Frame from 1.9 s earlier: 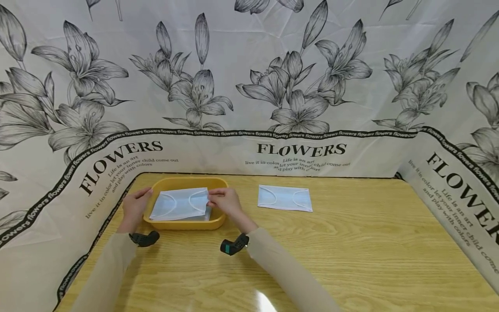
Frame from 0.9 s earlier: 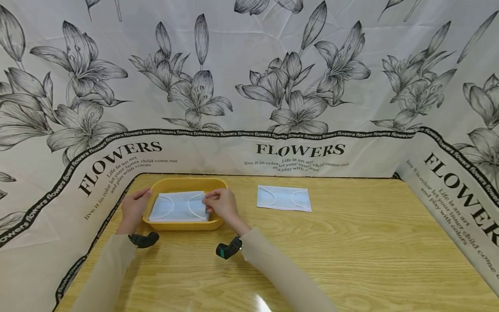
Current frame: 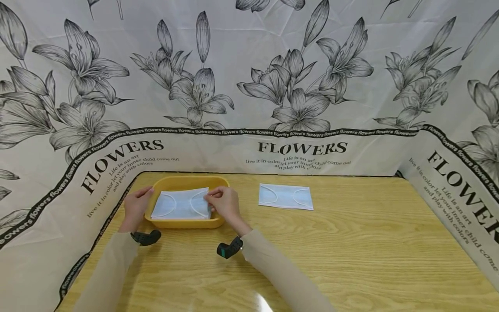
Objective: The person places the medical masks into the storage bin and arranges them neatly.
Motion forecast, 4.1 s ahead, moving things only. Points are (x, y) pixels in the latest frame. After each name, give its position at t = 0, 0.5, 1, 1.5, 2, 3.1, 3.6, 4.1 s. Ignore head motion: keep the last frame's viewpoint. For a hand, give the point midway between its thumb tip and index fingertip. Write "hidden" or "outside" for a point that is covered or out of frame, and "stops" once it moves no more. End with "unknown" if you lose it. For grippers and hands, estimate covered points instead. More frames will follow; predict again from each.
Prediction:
right hand: (214, 195) (214, 195) (213, 197) (215, 212) (231, 214) (290, 204) (308, 196) (315, 194)

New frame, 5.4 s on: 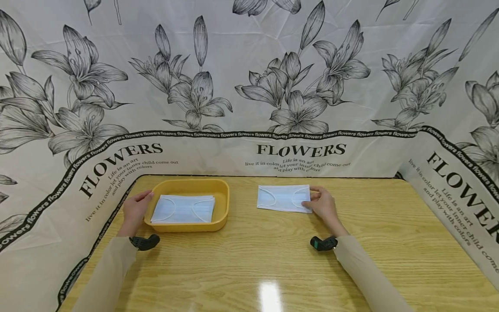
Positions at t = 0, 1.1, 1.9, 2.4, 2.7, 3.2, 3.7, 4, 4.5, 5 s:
light blue medical mask: (284, 198) (279, 198) (277, 189) (270, 186) (266, 184) (253, 184) (235, 189) (223, 193) (206, 199) (194, 203)
right hand: (313, 195) (311, 193) (310, 186) (305, 184) (302, 183) (289, 183) (271, 185) (259, 188) (242, 191) (229, 192)

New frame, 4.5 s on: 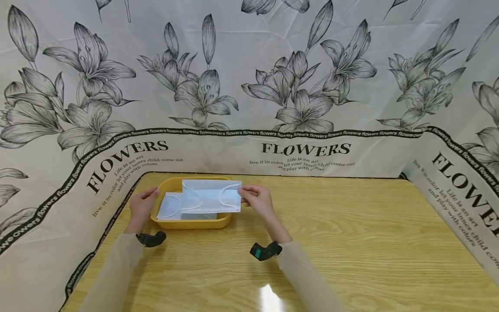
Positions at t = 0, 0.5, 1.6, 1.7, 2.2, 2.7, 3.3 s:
light blue medical mask: (211, 197) (200, 200) (186, 203) (185, 204) (186, 204) (186, 205) hidden
right hand: (247, 189) (234, 190) (218, 197) stops

